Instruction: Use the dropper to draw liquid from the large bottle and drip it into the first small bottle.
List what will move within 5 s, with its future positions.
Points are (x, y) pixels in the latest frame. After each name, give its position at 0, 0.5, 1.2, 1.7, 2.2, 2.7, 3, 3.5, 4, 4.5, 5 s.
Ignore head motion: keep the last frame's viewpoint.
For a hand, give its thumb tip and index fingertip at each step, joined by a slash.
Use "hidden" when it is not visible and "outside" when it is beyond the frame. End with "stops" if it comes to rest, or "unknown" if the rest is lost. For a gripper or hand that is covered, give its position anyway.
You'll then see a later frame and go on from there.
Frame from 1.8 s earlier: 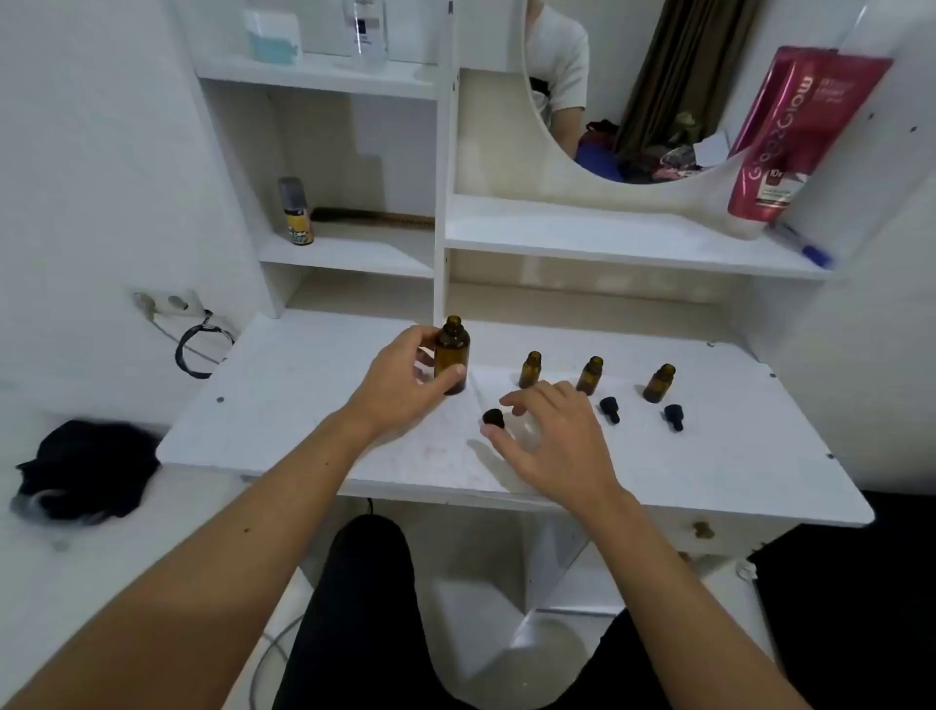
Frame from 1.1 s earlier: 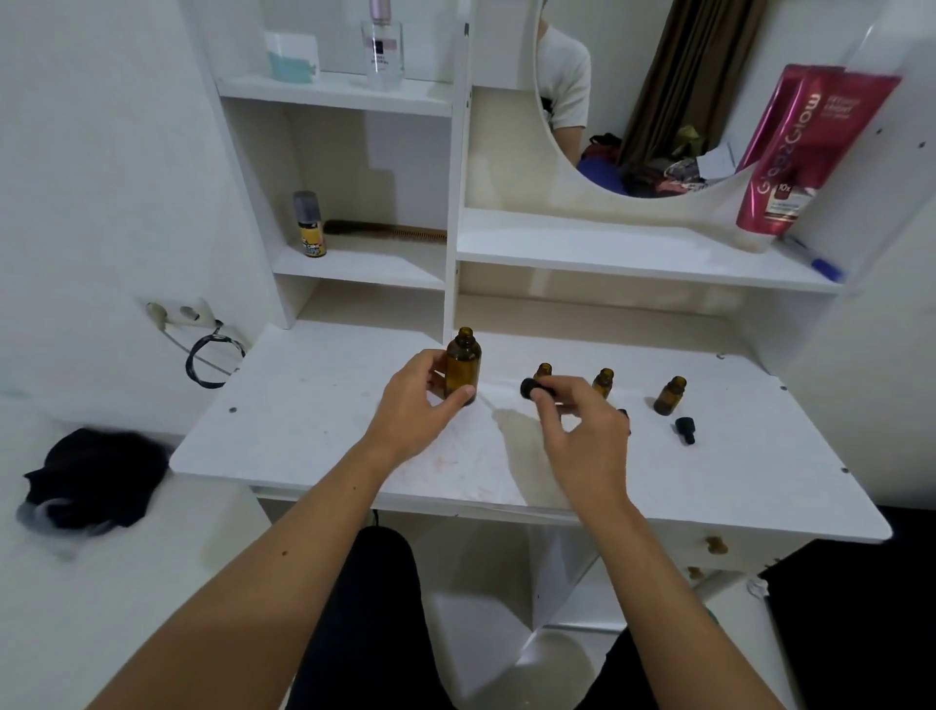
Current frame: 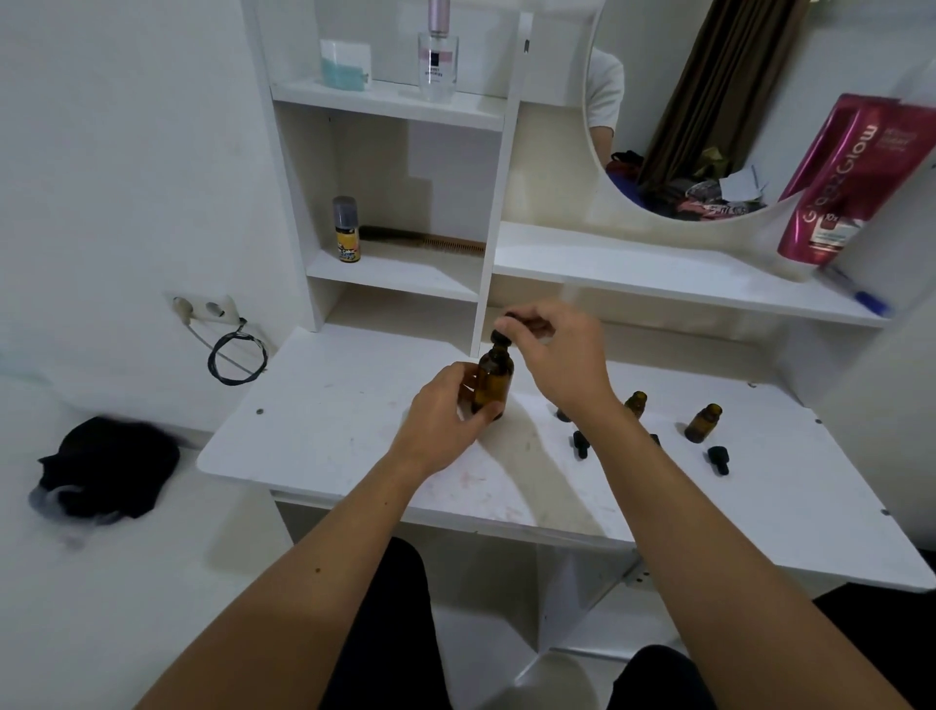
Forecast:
large glass dropper with black cap: (502, 338) (500, 348) (591, 306) (622, 345) (597, 369) (592, 369) (597, 360) (552, 299) (505, 325) (504, 336) (605, 296)
left hand: (501, 404)/(481, 373) (501, 402)/(480, 371) (513, 408)/(469, 375) (585, 411)/(555, 370) (577, 408)/(570, 391) (573, 407)/(570, 391) (577, 410)/(568, 386) (504, 399)/(469, 377) (509, 395)/(482, 370) (510, 394)/(483, 369) (535, 415)/(506, 391)
right hand: (503, 320)/(504, 316) (505, 330)/(504, 333) (612, 285)/(607, 279) (643, 326)/(638, 319) (608, 355)/(601, 358) (602, 356)/(597, 360) (609, 345)/(604, 342) (569, 280)/(566, 272) (509, 310)/(508, 305) (507, 317)/(504, 317) (626, 272)/(622, 265)

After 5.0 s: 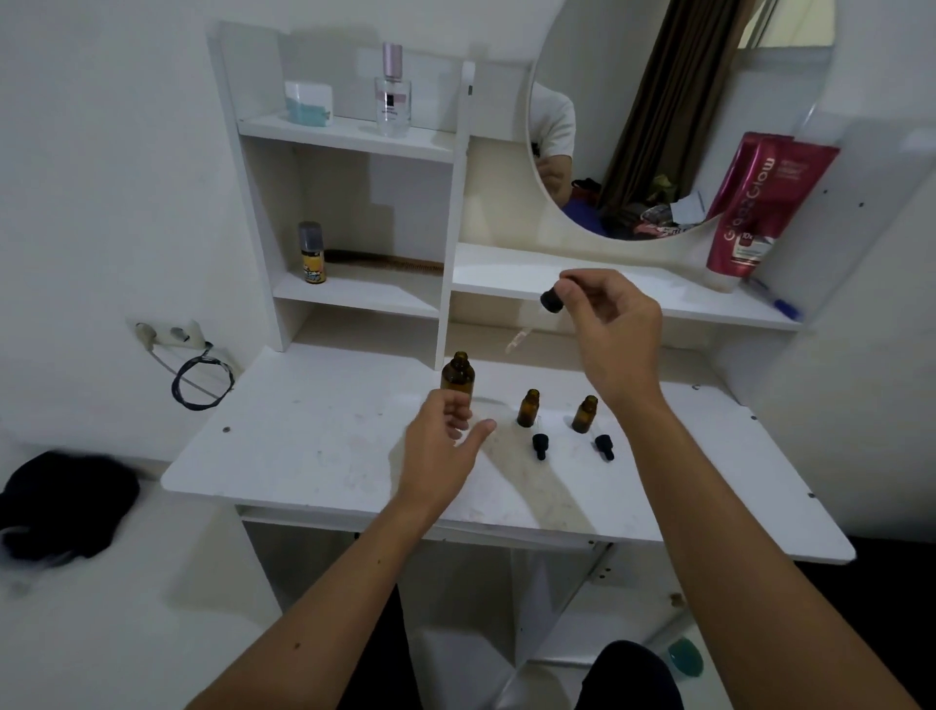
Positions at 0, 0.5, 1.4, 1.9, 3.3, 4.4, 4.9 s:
large glass dropper with black cap: (547, 306) (568, 351) (541, 373) (544, 365) (457, 343) (548, 335) (560, 361)
left hand: (493, 420)/(466, 399) (542, 410)/(523, 380) (533, 411)/(529, 394) (537, 407)/(528, 386) (462, 398)/(440, 376) (505, 423)/(484, 406) (539, 416)/(522, 390)
right hand: (564, 284)/(561, 279) (581, 335)/(580, 326) (547, 361)/(546, 361) (553, 354)/(553, 348) (459, 330)/(457, 328) (562, 319)/(560, 309) (569, 347)/(570, 340)

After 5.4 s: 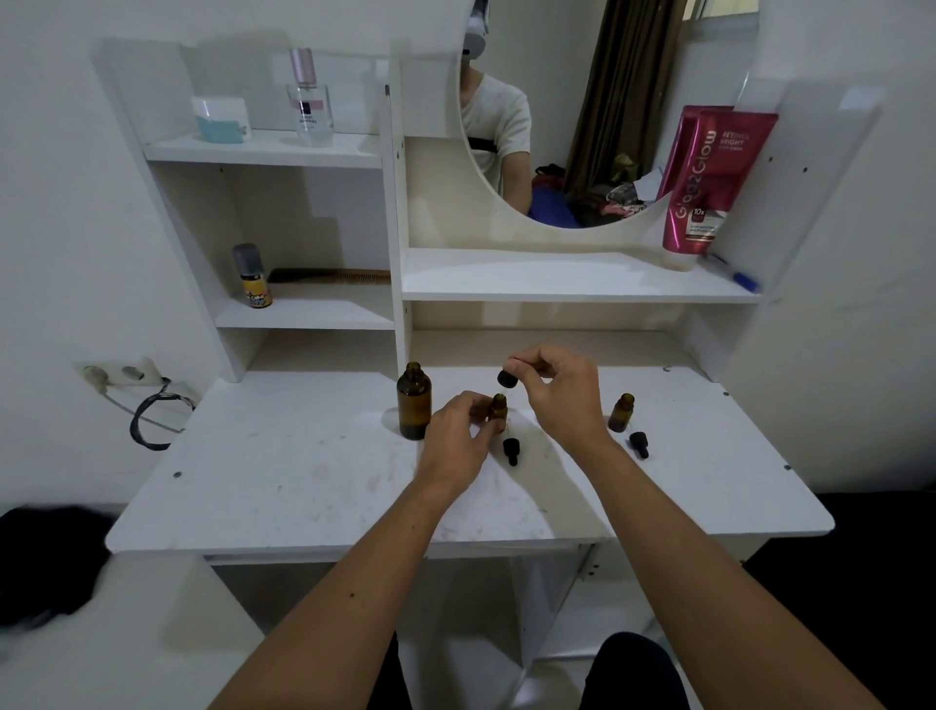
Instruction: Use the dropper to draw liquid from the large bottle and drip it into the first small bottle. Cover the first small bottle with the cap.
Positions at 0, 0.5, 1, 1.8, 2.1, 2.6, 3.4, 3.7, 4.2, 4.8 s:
large glass dropper with black cap: (507, 379) (507, 377) (512, 364) (441, 314) (419, 336) (415, 367) stops
small black dropper cap: (512, 449) (512, 449) (512, 449) (512, 449) (512, 449) (512, 449) (511, 448) (495, 441) (504, 442) (542, 415)
left hand: (499, 419)/(493, 403) (495, 420)/(491, 404) (492, 429)/(476, 404) (427, 422)/(400, 393) (423, 423)/(399, 397) (424, 422)/(400, 397) (472, 435)/(459, 414) (492, 421)/(475, 392) (479, 402)/(481, 394) (502, 415)/(495, 399)
right hand: (513, 365)/(510, 368) (514, 365)/(507, 368) (521, 351)/(516, 343) (451, 297)/(449, 289) (419, 322)/(420, 314) (411, 352)/(413, 338) (498, 460)/(519, 448) (499, 448)/(525, 447) (494, 440)/(506, 444) (537, 422)/(542, 405)

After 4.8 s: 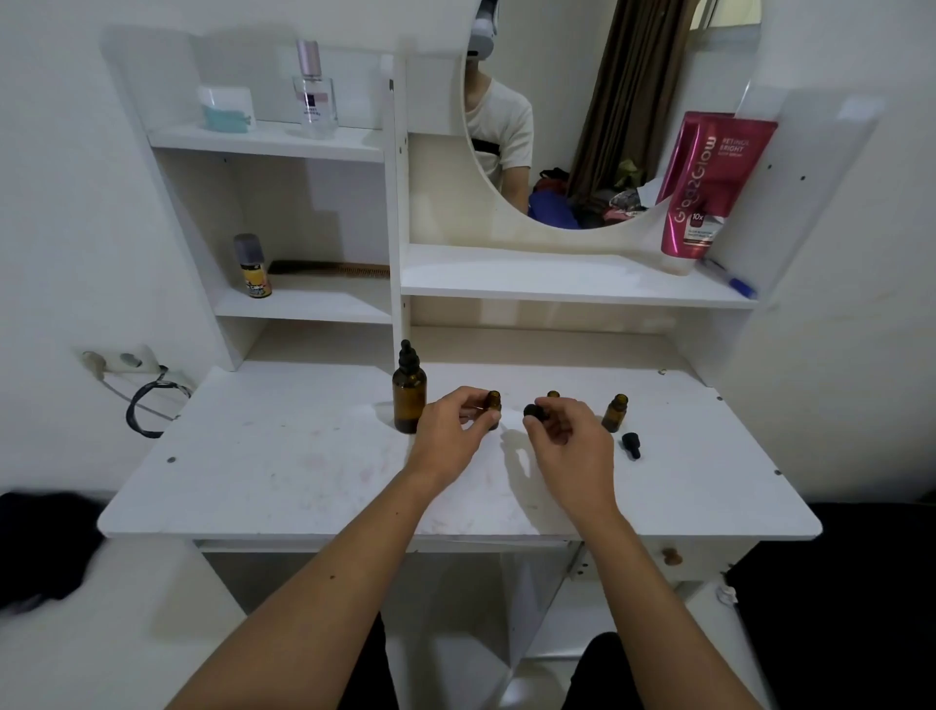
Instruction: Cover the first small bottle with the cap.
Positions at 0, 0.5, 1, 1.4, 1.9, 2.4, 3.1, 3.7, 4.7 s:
small black dropper cap: (535, 413) (518, 380) (495, 394) stops
right hand: (530, 419)/(536, 403) (518, 387)/(514, 377) (499, 391)/(492, 382) (490, 388)/(498, 381) (504, 399)/(496, 384) (503, 399)/(494, 382) (497, 400)/(489, 380) (499, 397)/(496, 382) (499, 404)/(496, 393)

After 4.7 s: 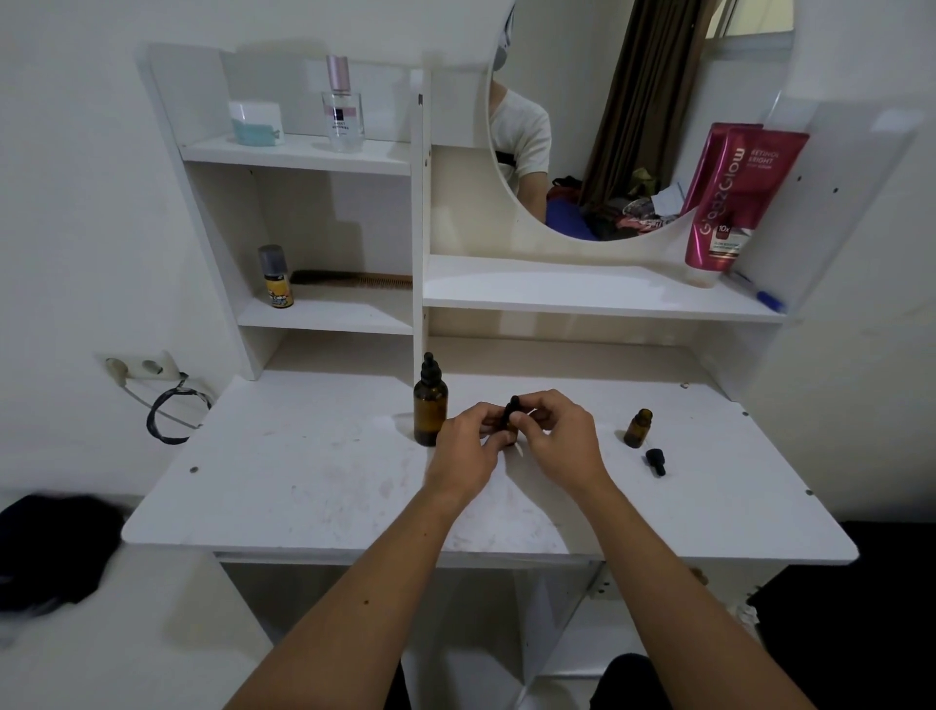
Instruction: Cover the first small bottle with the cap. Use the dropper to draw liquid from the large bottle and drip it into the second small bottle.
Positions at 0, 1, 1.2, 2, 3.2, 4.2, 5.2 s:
large glass dropper with black cap: (430, 367) (432, 369) (434, 373) (445, 323) (603, 362) (583, 392) (528, 326)
left hand: (508, 433)/(507, 414) (447, 428)/(412, 396) (444, 425)/(422, 401) (446, 427)/(413, 398) (579, 429)/(571, 409) (572, 426)/(572, 413) (448, 447)/(434, 433)
right hand: (520, 418)/(517, 406) (436, 360)/(438, 344) (431, 358)/(426, 354) (453, 306)/(450, 297) (621, 345)/(618, 337) (595, 379)/(588, 385) (545, 308)/(542, 295)

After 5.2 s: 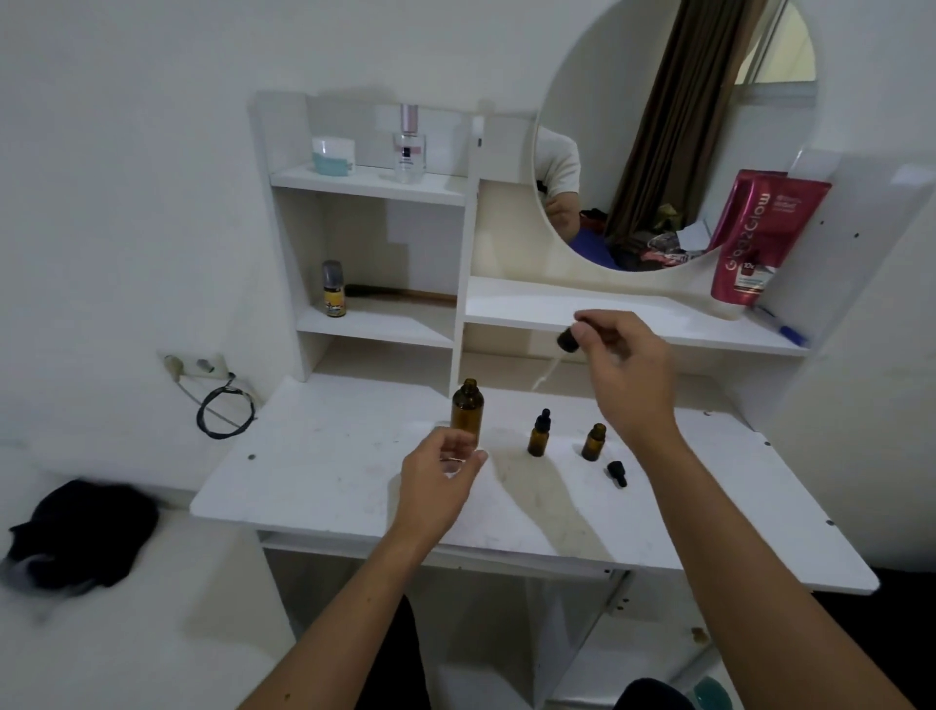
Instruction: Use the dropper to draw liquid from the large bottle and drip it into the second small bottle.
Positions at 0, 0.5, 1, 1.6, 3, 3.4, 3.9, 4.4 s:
large glass dropper with black cap: (565, 344) (490, 340) (470, 374) (493, 335) (640, 387) (616, 408) stops
left hand: (484, 452)/(471, 438) (473, 433)/(454, 406) (467, 431)/(452, 406) (470, 432)/(453, 408) (595, 444)/(592, 428) stops
right hand: (582, 328)/(580, 317) (502, 325)/(501, 313) (476, 362)/(473, 362) (506, 321)/(505, 311) (654, 376)/(654, 369) (625, 399)/(619, 401) (620, 397)/(616, 398) (625, 394)/(621, 390)

